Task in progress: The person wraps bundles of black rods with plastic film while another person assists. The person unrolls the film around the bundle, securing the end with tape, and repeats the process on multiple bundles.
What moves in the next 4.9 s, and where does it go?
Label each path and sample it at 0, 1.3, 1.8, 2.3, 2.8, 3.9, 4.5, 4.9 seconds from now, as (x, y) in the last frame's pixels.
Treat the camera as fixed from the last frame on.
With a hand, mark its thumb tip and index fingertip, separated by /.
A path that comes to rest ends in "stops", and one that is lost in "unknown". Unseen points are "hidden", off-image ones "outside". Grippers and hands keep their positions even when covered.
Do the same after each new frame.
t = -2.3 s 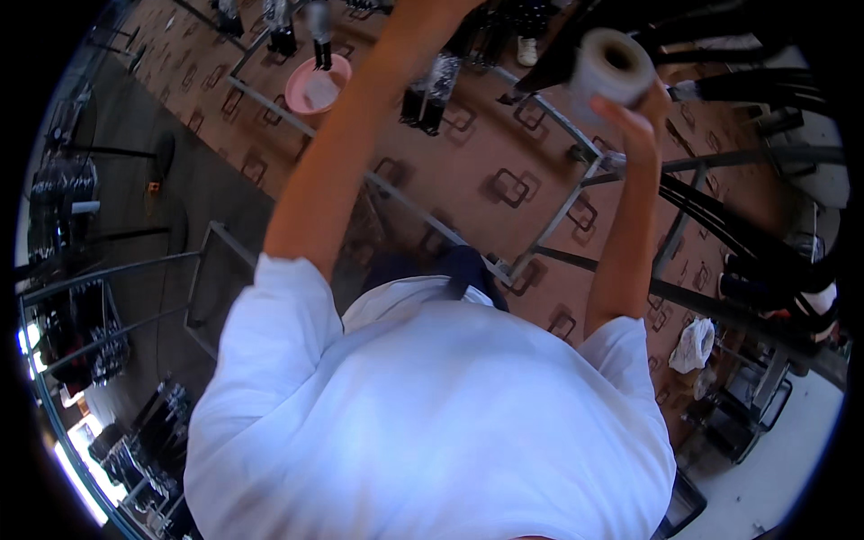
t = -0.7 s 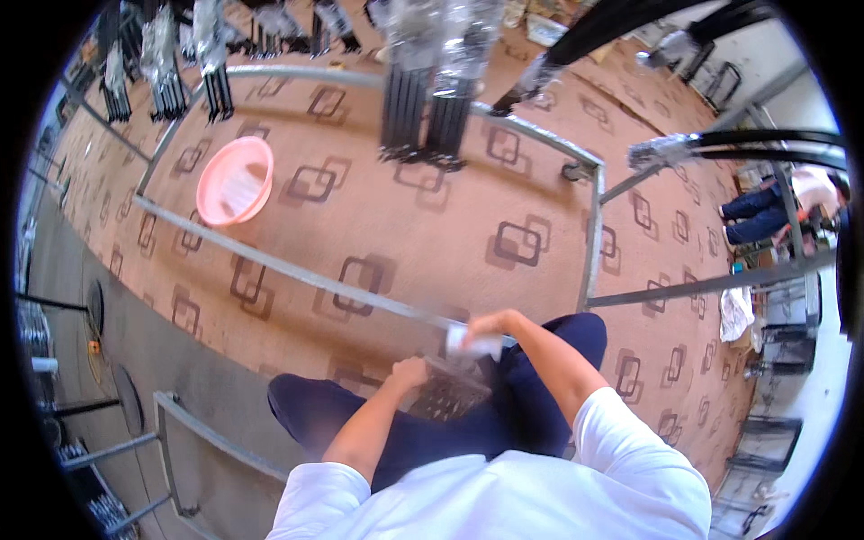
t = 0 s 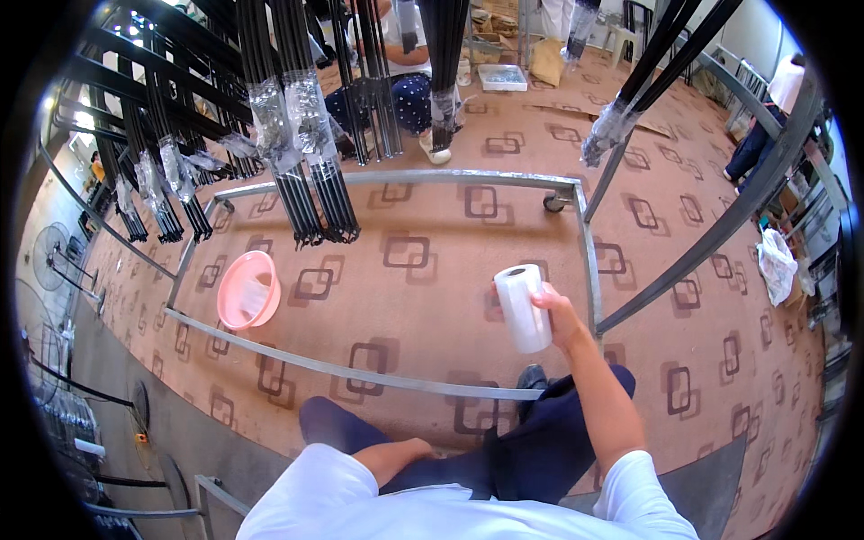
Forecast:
roll of clear plastic film: (522, 308) (515, 256) (514, 154) (467, 67) (470, 79) (393, 100) (398, 114) (400, 128)
bundle of black rods: (445, 67) (445, 67) (445, 67) (431, 59) (428, 90) (438, 91) (431, 108) (444, 102)
left hand: (452, 450)/(452, 447) (430, 189)/(439, 196) (419, 144)/(421, 150) (428, 90)/(428, 77) (407, 108)/(417, 94) (392, 104)/(368, 88) (383, 113)/(404, 110) (357, 124)/(408, 111)
right hand: (532, 293)/(511, 286) (527, 231)/(512, 220) (502, 157)/(521, 138) (458, 74)/(473, 55) (466, 96)/(469, 57) (432, 112)/(418, 94) (403, 143)/(432, 107) (415, 141)/(438, 116)

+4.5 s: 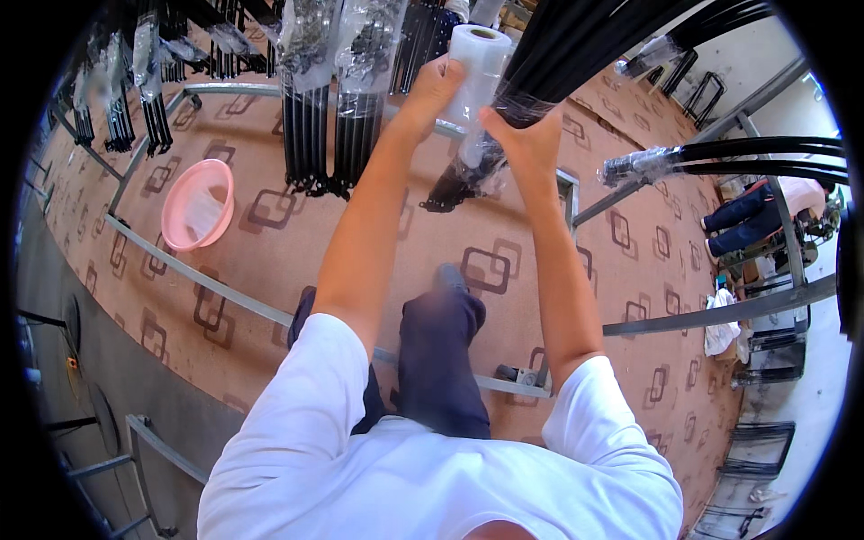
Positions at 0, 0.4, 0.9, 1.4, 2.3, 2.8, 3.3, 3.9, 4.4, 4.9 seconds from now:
roll of clear plastic film: (475, 70) (464, 85) (511, 174) (562, 180) (441, 95) (432, 110) (474, 220) (536, 258) (453, 115) (409, 145)
bundle of black rods: (529, 88) (549, 91) (548, 78) (557, 88) (557, 88) (523, 112) (522, 102) (515, 110) (498, 104) (497, 117)
left hand: (468, 65)/(476, 66) (416, 60)/(476, 67) (505, 191)/(506, 144) (536, 153)/(515, 124) (451, 117)/(426, 78) (458, 131)/(433, 102) (471, 251)/(461, 196) (506, 127)/(521, 145) (456, 119)/(444, 109) (414, 159)/(399, 136)
right hand: (481, 113)/(526, 85) (497, 118)/(529, 99) (508, 113)/(532, 90) (575, 181)/(578, 139) (495, 78)/(458, 69) (489, 162)/(504, 108) (480, 214)/(512, 148) (520, 275)/(548, 221) (497, 138)/(474, 108) (514, 168)/(480, 134)

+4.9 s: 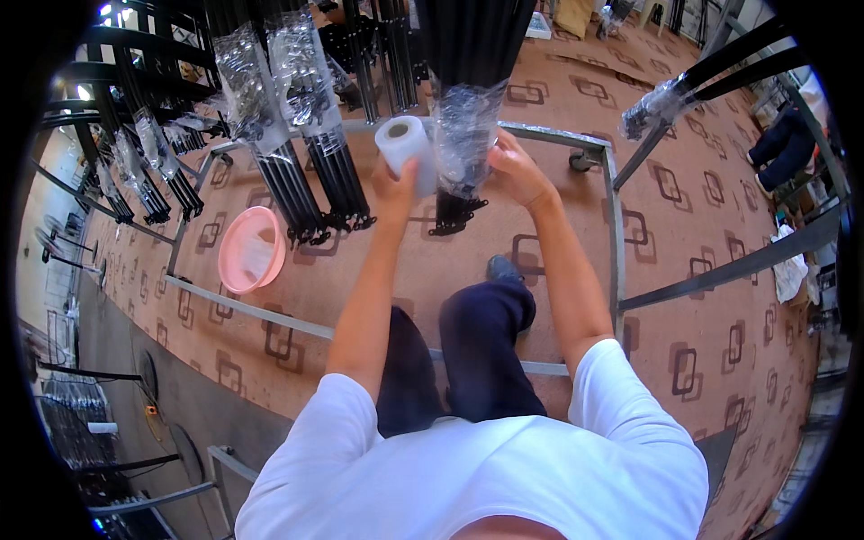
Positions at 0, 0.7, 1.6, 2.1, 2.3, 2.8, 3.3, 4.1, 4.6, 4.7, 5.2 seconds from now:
roll of clear plastic film: (406, 153) (484, 239) (437, 145) (435, 243) (466, 259) (556, 251) (536, 279) (414, 194) (413, 242) (405, 248) (446, 292)
bundle of black rods: (467, 101) (496, 101) (496, 101) (496, 101) (496, 101) (488, 130) (445, 103) (423, 102) (464, 129) (459, 135) (484, 143)
left hand: (413, 164)/(395, 146) (420, 171)/(450, 169) (454, 151)/(433, 127) (461, 259)/(432, 224) (454, 271)/(451, 237) (465, 175)/(498, 182) (478, 260)/(499, 197) (450, 245)/(428, 213) (432, 260)/(414, 234) (424, 271)/(409, 241) (445, 317)/(447, 270)
right hand: (491, 148)/(459, 123) (468, 272)/(485, 213) (475, 137)/(463, 139) (477, 257)/(470, 218) (458, 290)/(470, 232) (535, 277)/(544, 238) (519, 306)/(535, 254) (438, 166)/(425, 149) (442, 188)/(427, 198) (458, 198)/(442, 207) (451, 327)/(458, 270)

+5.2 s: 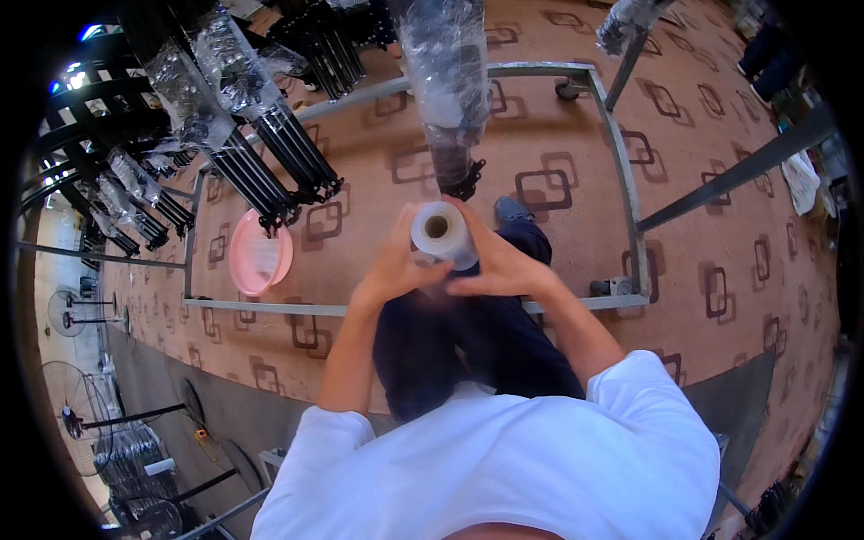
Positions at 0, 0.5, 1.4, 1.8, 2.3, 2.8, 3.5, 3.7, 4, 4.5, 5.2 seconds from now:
roll of clear plastic film: (443, 235) (531, 218) (413, 187) (420, 223) (425, 227) (481, 211) (408, 153) (404, 169) (434, 219) (425, 200) (415, 172)
bundle of black rods: (445, 74) (437, 64) (413, 70) (416, 76) (419, 64) (461, 41) (482, 28) (482, 28) (474, 24) (465, 32) (451, 51)
left hand: (447, 261)/(438, 211) (450, 131)/(475, 140) (416, 182)/(418, 173) (395, 231)/(425, 206) (402, 239)/(416, 218) (432, 122)/(464, 129) (426, 155)/(407, 151) (426, 172)/(411, 164) (435, 228)/(437, 205) (409, 203)/(438, 185) (431, 193)/(394, 157)
right hand: (455, 271)/(449, 209) (519, 238)/(523, 187) (453, 147)/(431, 138) (430, 169)/(420, 143) (441, 226)/(442, 176) (480, 228)/(467, 192) (422, 146)/(407, 145) (422, 129)/(406, 138) (444, 120)/(430, 140) (463, 127)/(455, 148) (455, 106)/(436, 113)

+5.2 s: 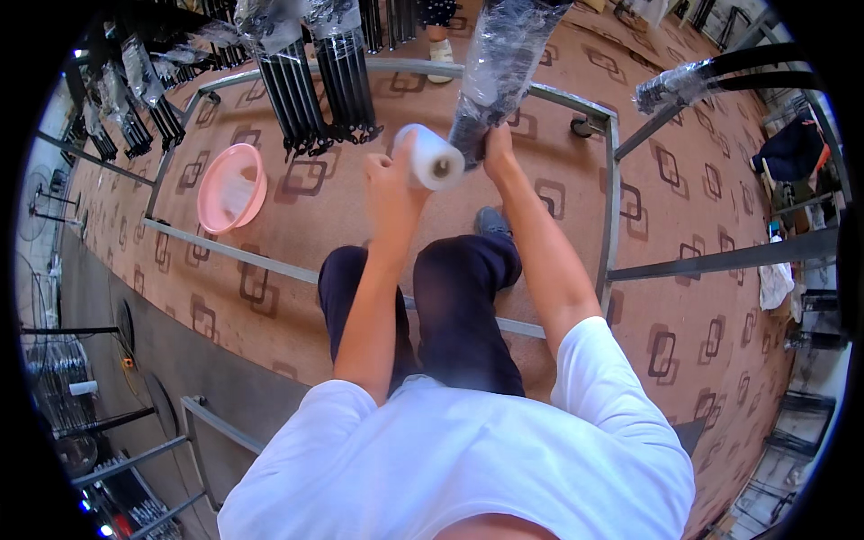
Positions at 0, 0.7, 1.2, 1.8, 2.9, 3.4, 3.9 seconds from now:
roll of clear plastic film: (428, 157) (424, 133) (471, 145) (527, 163) (422, 172) (413, 170) (411, 174)
bundle of black rods: (506, 54) (536, 49) (522, 42) (527, 35) (459, 38) (470, 44) (472, 45)
left hand: (435, 182)/(413, 135) (449, 152)/(415, 120) (460, 95)/(473, 94) (495, 151)/(481, 107) (436, 182)/(408, 167) (427, 175)/(413, 165) (420, 178)/(408, 168)
right hand: (487, 107)/(466, 106) (492, 109)/(474, 115) (477, 120)/(471, 110) (517, 158)/(526, 135) (431, 148)/(446, 104) (437, 161)/(458, 106) (425, 154)/(461, 108)

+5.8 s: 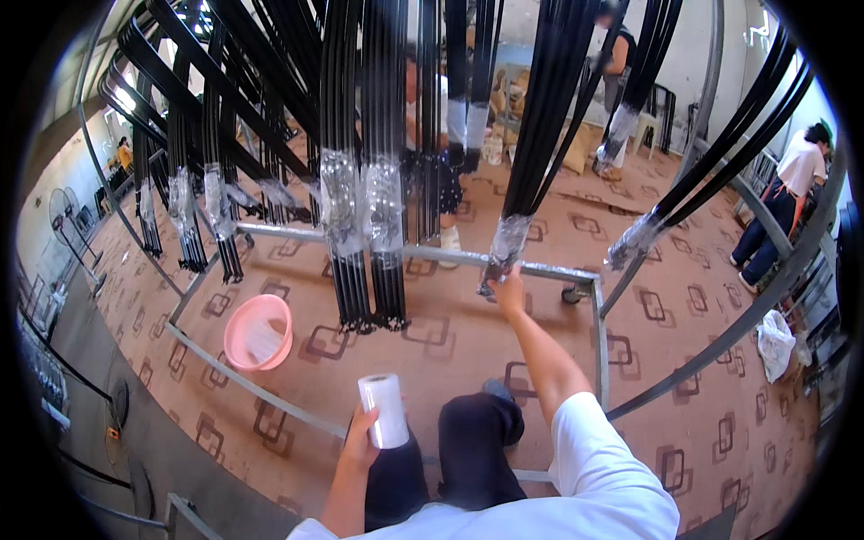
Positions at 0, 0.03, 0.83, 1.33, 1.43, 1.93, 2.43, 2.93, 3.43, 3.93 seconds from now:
roll of clear plastic film: (383, 410) (384, 410) (408, 407) (436, 407) (443, 406) (445, 412) (447, 410) (441, 410) (477, 419) (426, 363)
bundle of black rods: (527, 189) (529, 186) (506, 167) stops
left hand: (376, 409)/(390, 389) (377, 409)/(391, 389) (397, 410)/(406, 387) (373, 390)/(401, 383) (381, 390)/(406, 385) (392, 401)/(413, 392) (392, 402)/(411, 391) (393, 401)/(412, 391) (462, 392)/(473, 389) (415, 353)/(418, 342)
right hand: (492, 280)/(513, 267) (499, 279)/(516, 269) (408, 422)/(417, 377) (448, 400)/(423, 402) (457, 399)/(428, 402) (462, 405)/(430, 409) (464, 404)/(432, 406) (460, 403)/(427, 407) (494, 414)/(465, 409) (431, 346)/(409, 351)

